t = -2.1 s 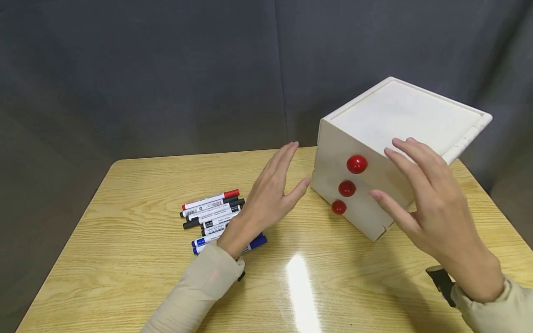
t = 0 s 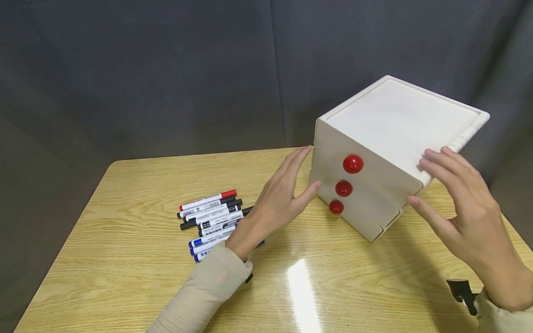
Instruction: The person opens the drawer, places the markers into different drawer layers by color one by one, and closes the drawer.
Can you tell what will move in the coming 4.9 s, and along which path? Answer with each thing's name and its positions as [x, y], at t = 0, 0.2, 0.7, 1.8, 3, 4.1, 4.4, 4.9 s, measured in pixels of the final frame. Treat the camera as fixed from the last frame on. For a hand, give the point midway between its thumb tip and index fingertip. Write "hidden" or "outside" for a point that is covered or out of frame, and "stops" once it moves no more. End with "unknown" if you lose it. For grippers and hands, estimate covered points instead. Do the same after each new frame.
left hand: [313, 164] [315, 164] [321, 164] [336, 166] [353, 166] [351, 169] [349, 170] [344, 174]

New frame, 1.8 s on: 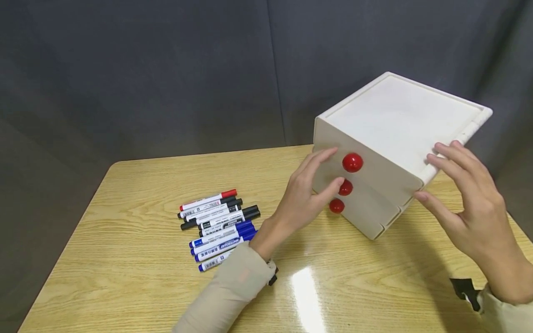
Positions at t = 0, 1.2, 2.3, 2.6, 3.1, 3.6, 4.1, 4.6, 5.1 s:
white top drawer with red knob: [364, 162] [364, 162] [362, 164] [361, 165] [355, 169] [351, 172] [348, 174] [346, 175] [345, 177]
left hand: [336, 165] [353, 164] [351, 167] [349, 169] [344, 173] [339, 177] [335, 179] [333, 182] [331, 184]

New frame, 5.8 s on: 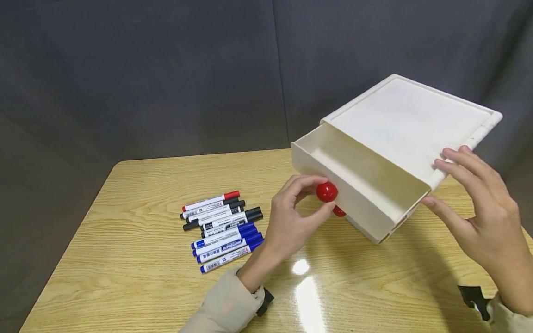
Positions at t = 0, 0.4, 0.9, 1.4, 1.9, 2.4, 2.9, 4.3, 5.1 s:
white top drawer with red knob: [345, 183] [342, 185] [341, 185] [338, 185] [335, 187] stops
left hand: [328, 191] [324, 193] [323, 194] [319, 194] [316, 197] [315, 197] [314, 199] [290, 205] [265, 209]

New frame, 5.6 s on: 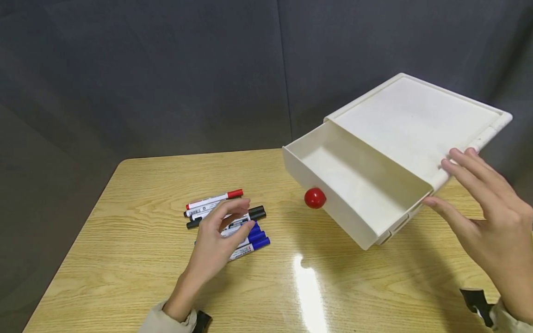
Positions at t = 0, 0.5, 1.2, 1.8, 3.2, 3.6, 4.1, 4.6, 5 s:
left hand: [255, 211] [249, 213] [237, 214] [232, 216] [227, 233] [228, 238] [229, 248] [230, 254] [232, 259]

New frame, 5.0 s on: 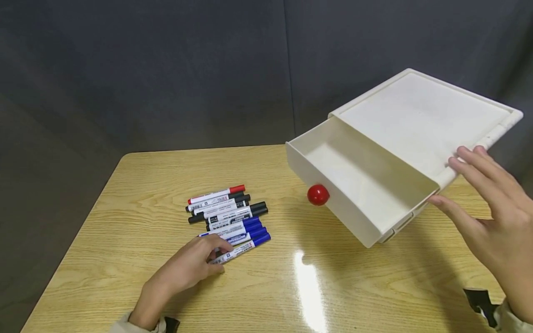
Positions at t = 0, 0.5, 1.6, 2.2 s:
blue-capped white marker: [238, 251] [240, 253] [246, 244] [250, 230]
left hand: [233, 254] [231, 254] [235, 240] [236, 229]

